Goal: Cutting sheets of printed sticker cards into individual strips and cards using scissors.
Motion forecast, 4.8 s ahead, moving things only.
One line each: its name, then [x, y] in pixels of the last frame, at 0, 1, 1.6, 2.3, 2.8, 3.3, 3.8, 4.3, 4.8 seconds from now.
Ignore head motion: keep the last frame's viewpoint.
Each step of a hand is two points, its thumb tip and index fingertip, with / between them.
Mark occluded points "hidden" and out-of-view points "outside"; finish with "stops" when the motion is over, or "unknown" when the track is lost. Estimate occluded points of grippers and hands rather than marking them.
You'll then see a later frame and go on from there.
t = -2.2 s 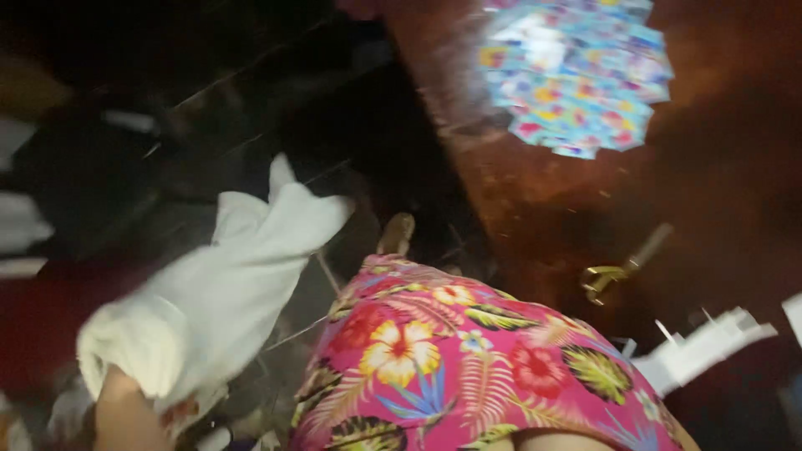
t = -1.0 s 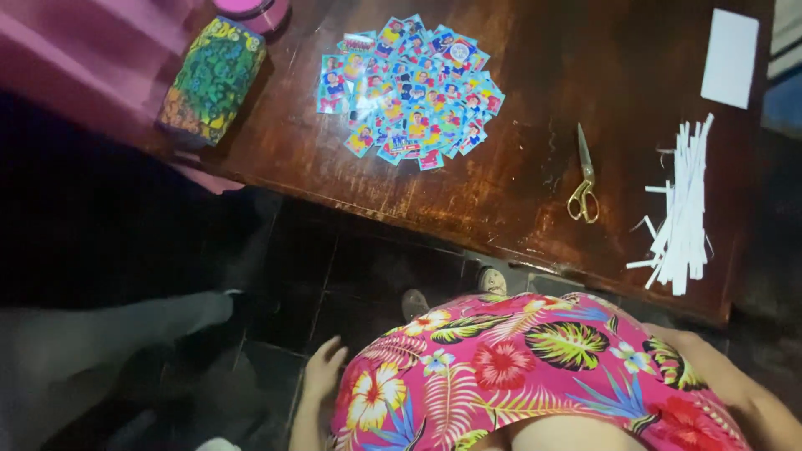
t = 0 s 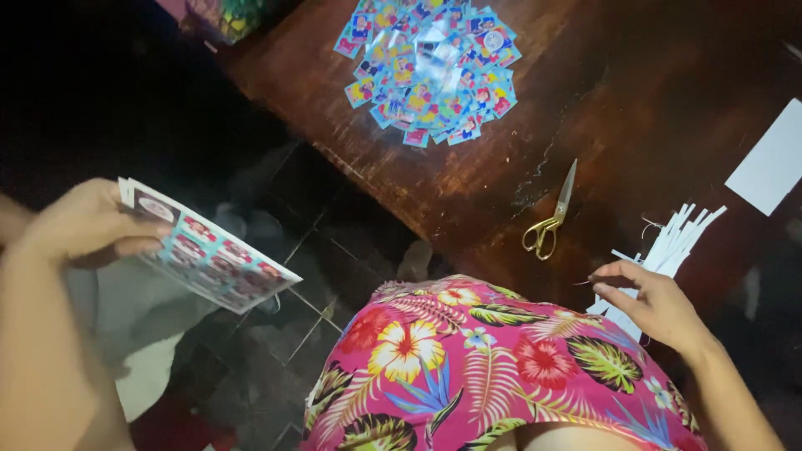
gold-handled scissors: [555, 217] [560, 227] [528, 251] [548, 267] [592, 296] [627, 327] [676, 347] [686, 347] [688, 356]
sticker sheet of white-shirted players: [211, 251] [646, 46] [609, 87] [607, 87] [524, 83] [527, 110] [565, 165] stops
left hand: [165, 233]/[172, 218] outside [571, 47]/outside [563, 25]/[566, 0] [477, 104]/[477, 96] [454, 174]/[465, 140] [470, 241]/[484, 202] stops
right hand: [594, 288]/[594, 276] [540, 265]/[553, 262] [507, 292]/[526, 284] [529, 319]/[533, 303] [561, 328]/[563, 330] [596, 358]/[604, 353] [657, 397]/[631, 380] [677, 414]/[632, 381] [665, 409]/[631, 383]

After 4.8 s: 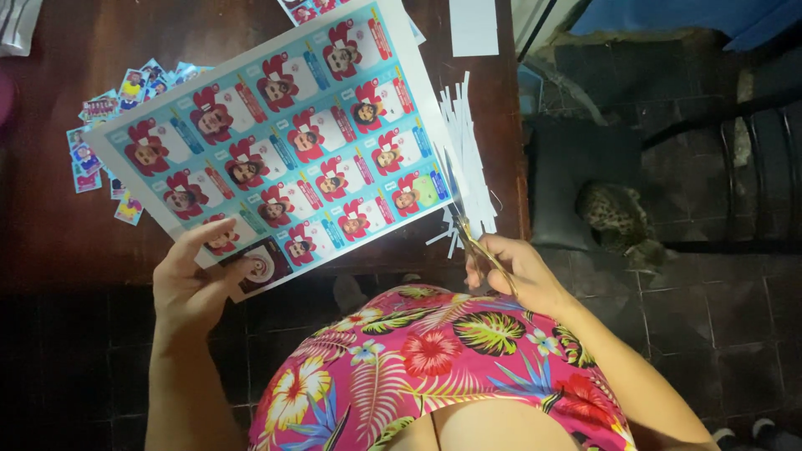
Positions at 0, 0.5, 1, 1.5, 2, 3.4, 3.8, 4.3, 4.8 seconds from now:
sticker sheet of white-shirted players: [278, 148] [281, 147] [280, 145] [286, 145] [295, 150] [342, 180] [361, 205] stops
left hand: [251, 264]/[232, 223] [255, 265]/[236, 223] [253, 266]/[234, 227] [256, 265]/[237, 226] [261, 261]/[245, 221] [287, 274]/[279, 236] [296, 283]/[295, 249] [300, 285]/[299, 250] [304, 288]/[302, 254]
right hand: [484, 277]/[471, 270] [484, 284]/[475, 273] [479, 288]/[481, 280] [476, 285]/[486, 280] [474, 277]/[486, 280] [470, 276]/[481, 279] [477, 263]/[478, 266] [473, 263]/[479, 270] [469, 261]/[481, 272]

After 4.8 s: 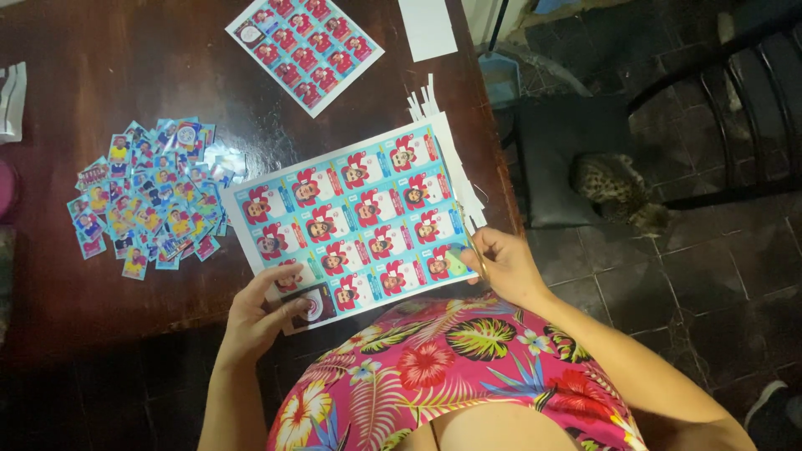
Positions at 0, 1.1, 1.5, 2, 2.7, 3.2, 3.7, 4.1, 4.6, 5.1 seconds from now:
gold-handled scissors: [466, 225] [420, 117] [409, 99] [438, 197] [436, 230] [432, 225] stops
sticker sheet of white-shirted players: [347, 220] [313, 218] [296, 160] [207, 128] [232, 131] [248, 128] [250, 129] [249, 131] [249, 133] [240, 134]
left hand: [306, 305]/[299, 273] [254, 281]/[264, 255] [196, 239]/[182, 209] [248, 231]/[224, 209] [263, 226]/[235, 200] [272, 225]/[246, 200] [271, 223]/[246, 200] [271, 224]/[246, 200] [270, 226]/[245, 203] [269, 229]/[243, 206]
right hand: [462, 254]/[477, 263] [416, 177]/[432, 145] [389, 159]/[415, 141] [434, 231]/[448, 227] [451, 277]/[450, 269] [446, 272]/[446, 266] [446, 272]/[445, 264] [446, 273]/[444, 263] [442, 274]/[443, 264] [441, 270]/[450, 266]

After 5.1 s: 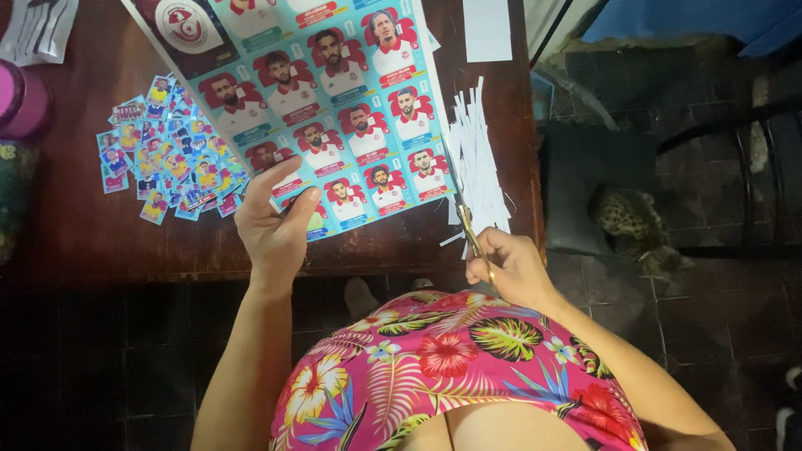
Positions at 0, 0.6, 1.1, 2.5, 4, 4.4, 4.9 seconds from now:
gold-handled scissors: [465, 218] [467, 223] [472, 227] [482, 220] [492, 212] [491, 208] [492, 185]
sticker sheet of white-shirted players: [311, 94] [312, 93] [357, 118] [388, 161] [402, 185] [403, 181] [405, 188]
left hand: [316, 192]/[297, 165] [320, 192]/[301, 161] [337, 222]/[326, 190] [356, 248]/[352, 220] [363, 262]/[361, 236] stops
right hand: [469, 266]/[476, 265] [468, 266]/[478, 268] [474, 271]/[473, 271] [472, 259]/[487, 262] [478, 239]/[490, 245] [475, 235]/[491, 243] [475, 210]/[479, 219]

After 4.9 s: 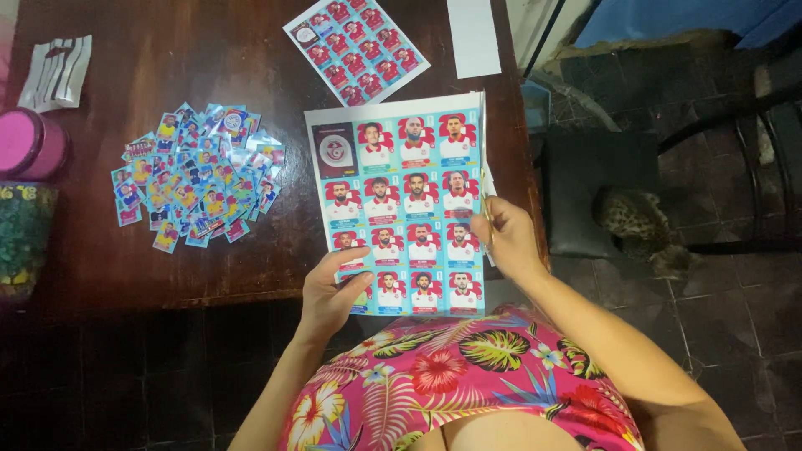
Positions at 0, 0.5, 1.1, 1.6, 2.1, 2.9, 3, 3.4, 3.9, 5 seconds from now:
gold-handled scissors: [484, 194] [479, 188] [440, 87] [459, 52] [493, 215] [477, 223] stops
sticker sheet of white-shirted players: [401, 207] [399, 205] [383, 201] [332, 139] [298, 129] [320, 137] [321, 138] [317, 138] [313, 140] [323, 147]
left hand: [369, 276]/[366, 252] [369, 271]/[367, 246] [309, 249]/[322, 228] [298, 245]/[296, 231] [287, 234]/[275, 215] [300, 242]/[290, 221] [300, 242]/[290, 221] [299, 242]/[289, 221] [298, 244]/[288, 223] [302, 251]/[292, 230]
right hand: [469, 221]/[477, 228] [464, 210]/[475, 220] [444, 142]/[462, 122] [436, 123]/[451, 106] [500, 261]/[496, 250] [500, 276]/[486, 266] [498, 276]/[487, 268] [497, 278]/[487, 269] [492, 279]/[485, 269] [479, 268]/[488, 275]

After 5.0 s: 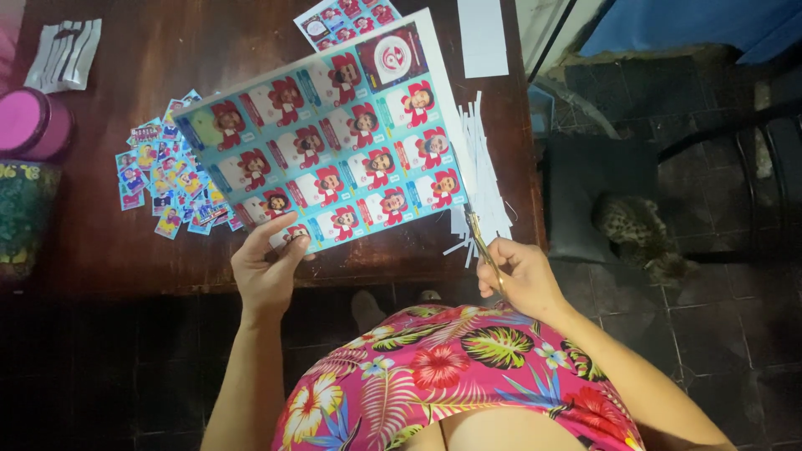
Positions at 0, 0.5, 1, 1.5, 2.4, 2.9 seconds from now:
gold-handled scissors: [474, 224] [473, 233] [484, 232] [487, 234] [491, 231] [494, 229]
sticker sheet of white-shirted players: [332, 138] [347, 164] [363, 178] [364, 176] [378, 194] [386, 203]
left hand: [305, 239]/[296, 217] [307, 254]/[301, 230] [323, 262]/[319, 240] [324, 261]/[320, 239] [331, 271]/[329, 248] [336, 275]/[333, 254]
right hand: [478, 267]/[487, 275] [499, 266]/[483, 275] [481, 262]/[483, 268] [482, 264]/[493, 272] [488, 259]/[491, 268] [486, 253]/[488, 262]

